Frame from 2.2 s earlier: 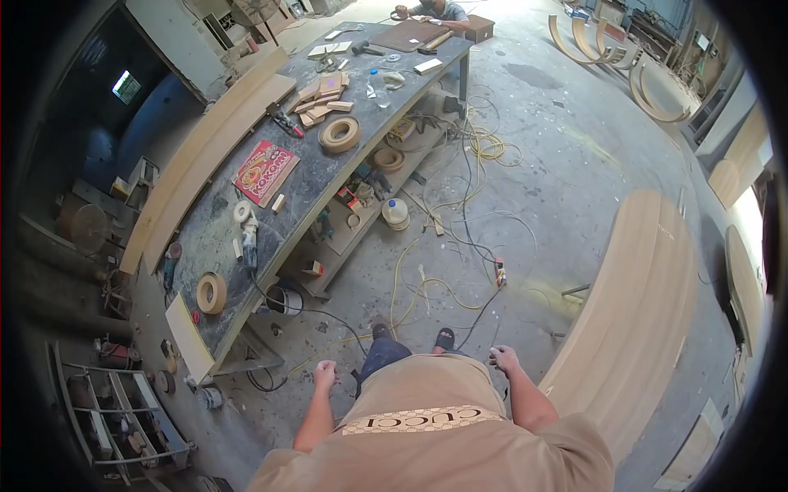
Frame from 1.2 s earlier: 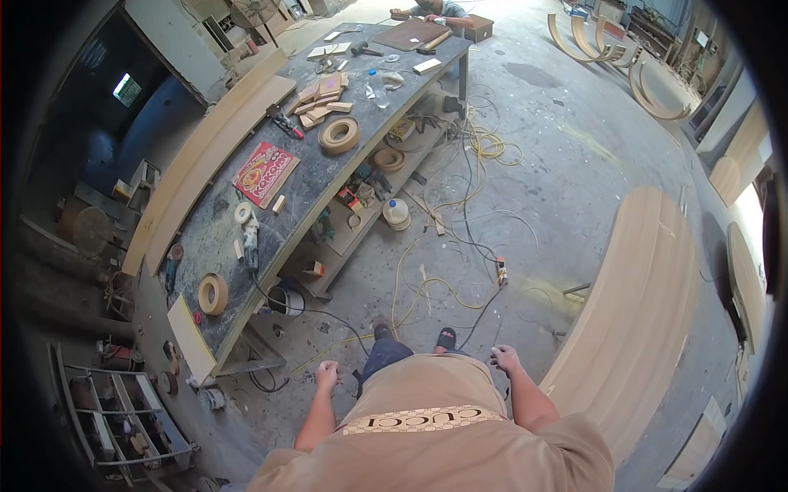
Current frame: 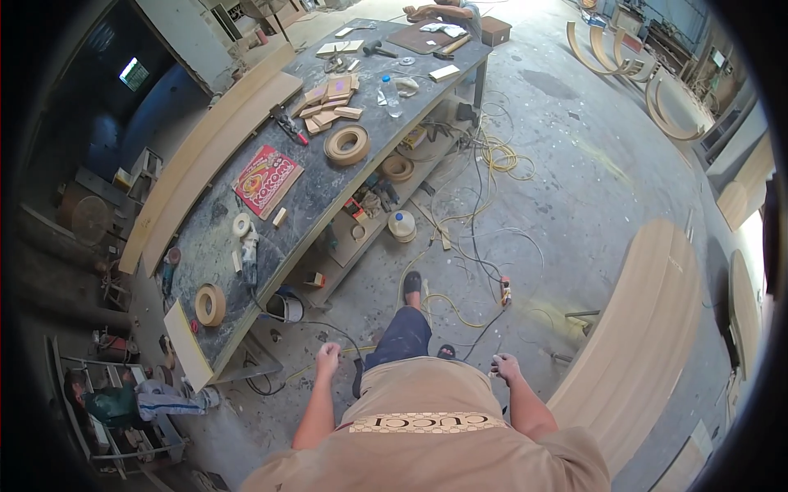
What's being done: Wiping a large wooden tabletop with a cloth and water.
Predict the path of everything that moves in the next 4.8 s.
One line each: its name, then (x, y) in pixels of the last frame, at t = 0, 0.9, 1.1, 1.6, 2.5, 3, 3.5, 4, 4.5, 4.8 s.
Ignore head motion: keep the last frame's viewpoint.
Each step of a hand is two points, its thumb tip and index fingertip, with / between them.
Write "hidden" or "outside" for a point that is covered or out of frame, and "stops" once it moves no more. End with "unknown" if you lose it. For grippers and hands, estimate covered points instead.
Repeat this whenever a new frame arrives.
clear plastic water bottle with blue cap: (390, 95) (389, 93) (390, 93) (391, 100) (372, 145) (372, 139) (373, 135) (446, 152) (474, 202) (476, 233)
left hand: (338, 344)/(339, 345) (403, 119)/(379, 112) (408, 114)/(383, 107) (410, 127)/(393, 120) (389, 178)/(374, 165) (395, 169)/(367, 157) (396, 164)/(373, 154) (456, 193)/(457, 164) (432, 145)/(430, 128) (386, 105)/(374, 97)
right hand: (493, 355)/(492, 355) (482, 309)/(483, 311) (475, 339)/(476, 343) (476, 327)/(475, 330) (488, 311)/(487, 315) (486, 331)/(486, 334) (500, 316)/(500, 319) (441, 192)/(473, 173) (464, 231)/(488, 221) (463, 255)/(487, 249)

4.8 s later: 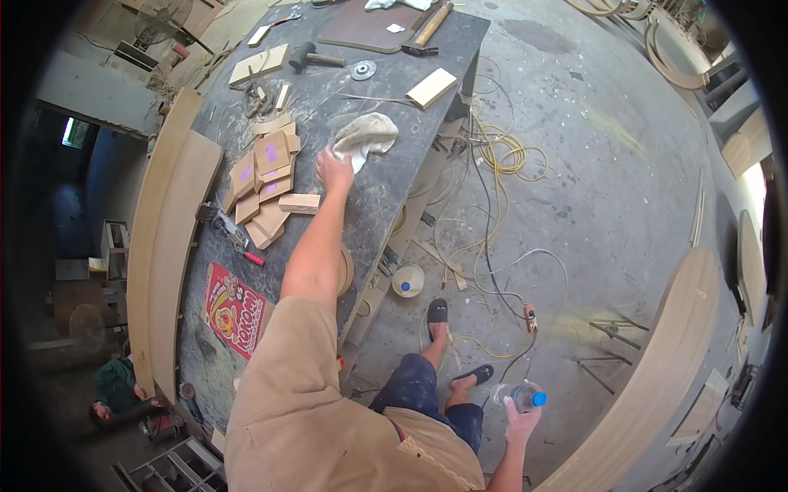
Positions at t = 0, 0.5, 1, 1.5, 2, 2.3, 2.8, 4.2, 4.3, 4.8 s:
clear plastic water bottle with blue cap: (521, 397) (514, 403) (542, 477) outside outside outside outside outside outside outside
stained white cloth: (366, 137) (377, 143) (469, 314) outside outside outside outside outside outside outside
left hand: (350, 155)/(327, 144) (361, 157)/(353, 155) (436, 270)/(438, 262) outside outside outside outside outside outside outside
right hand: (504, 402)/(529, 383) (498, 411)/(522, 392) (501, 435)/(530, 423) outside outside outside outside outside outside outside

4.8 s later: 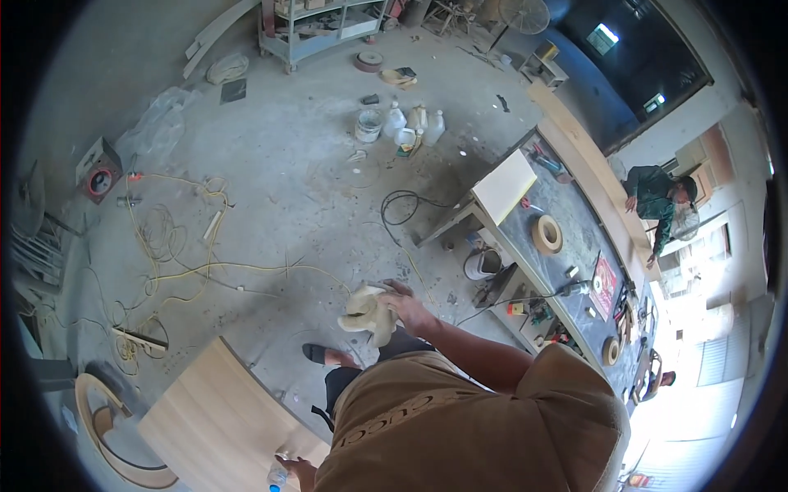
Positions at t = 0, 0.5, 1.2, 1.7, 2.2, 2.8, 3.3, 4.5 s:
stained white cloth: (368, 314) (370, 276) (463, 199) (426, 227) (427, 243) (404, 263) (394, 249) (463, 247)
left hand: (265, 433)/(261, 429) (287, 329)/(291, 322) (472, 167)/(462, 160) (361, 135)/(391, 162) (374, 234)/(358, 221) (338, 248)/(324, 227) (335, 276)/(323, 270) (438, 256)/(425, 246)
right hand: (382, 303)/(379, 292) (378, 261)/(368, 245) (501, 242)/(498, 213) (475, 190)/(443, 181) (473, 219)/(450, 197) (449, 220)/(445, 204) (443, 210)/(436, 202) (457, 190)/(452, 201)

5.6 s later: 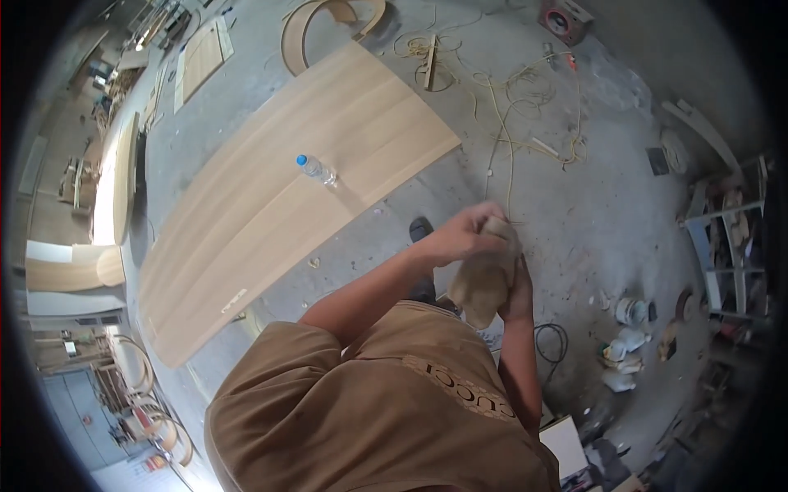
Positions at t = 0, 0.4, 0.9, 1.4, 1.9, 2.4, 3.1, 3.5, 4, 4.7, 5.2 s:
clear plastic water bottle with blue cap: (315, 169) (315, 169) (315, 169) (315, 169) (315, 169) (315, 164) (341, 140) (363, 123) (398, 152) (461, 148) (448, 101)
stained white cloth: (484, 274) (482, 177) (487, 121) (445, 88) (432, 83) (442, 137) (425, 110) (353, 51) (473, 155) (455, 112) (439, 99)
left hand: (505, 244)/(505, 231) (471, 160)/(478, 157) (466, 109)/(473, 99) (420, 80)/(424, 86) (365, 195)/(352, 215) (332, 182)/(314, 204) (357, 161)/(346, 179) (382, 143)/(372, 158) (410, 166)/(403, 190) (479, 151)/(464, 174) (474, 106)/(467, 135)
right hand: (519, 255)/(504, 240) (511, 169)/(512, 156) (508, 118)/(497, 116) (442, 72)/(431, 80) (425, 79)/(420, 76) (447, 143)/(423, 142) (430, 113)/(411, 119) (359, 64)/(345, 57) (484, 156)/(466, 168) (444, 107)/(439, 120) (423, 93)/(422, 106)

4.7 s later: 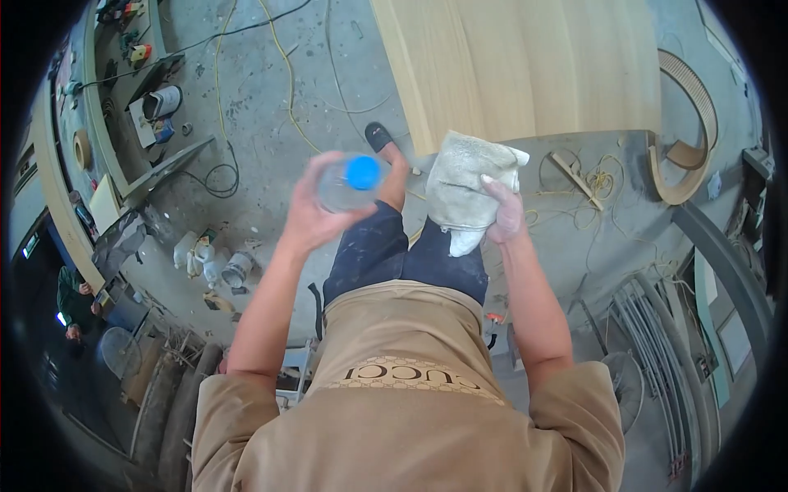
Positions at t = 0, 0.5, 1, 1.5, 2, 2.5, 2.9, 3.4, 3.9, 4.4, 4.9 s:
clear plastic water bottle with blue cap: (348, 183) (451, 212) (491, 221) (505, 204) (486, 17) outside outside outside outside outside outside
stained white cloth: (472, 187) (503, 179) (514, 176) (521, 176) (543, 179) (429, 147) (494, 127) (486, 121) (471, 129) (434, 185) (551, 121)
left hand: (368, 198)/(342, 156) (441, 234)/(405, 192) (460, 233)/(416, 208) (469, 218)/(421, 187) (468, 45)/(451, 15) (491, 16)/outside (490, 11)/outside outside (491, 2)/outside outside (480, 16)/outside
right hand: (486, 178)/(475, 156) (527, 163)/(510, 146) (539, 161)/(520, 144) (547, 159)/(524, 140) (556, 170)/(552, 161) (415, 154)/(451, 140) (464, 130)/(510, 132) (462, 126)/(509, 126) (443, 140)/(493, 139) (418, 182)/(451, 184) (527, 115)/(568, 129)

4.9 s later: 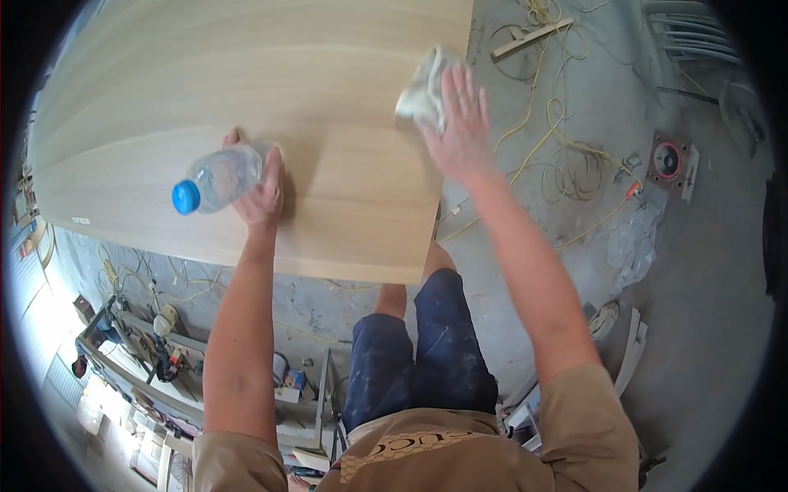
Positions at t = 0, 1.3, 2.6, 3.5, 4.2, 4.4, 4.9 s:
clear plastic water bottle with blue cap: (225, 176) (248, 221) (251, 224) hidden (259, 226) stops
stained white cloth: (431, 91) outside outside (432, 163) (444, 6) outside (445, 144)
left hand: (276, 152)/(247, 140) (289, 177)/(258, 161) (289, 179)/(258, 166) unknown
right hand: (416, 122)/(447, 69) outside outside (423, 187)/(406, 129) (441, 22)/outside outside (439, 166)/(411, 129)

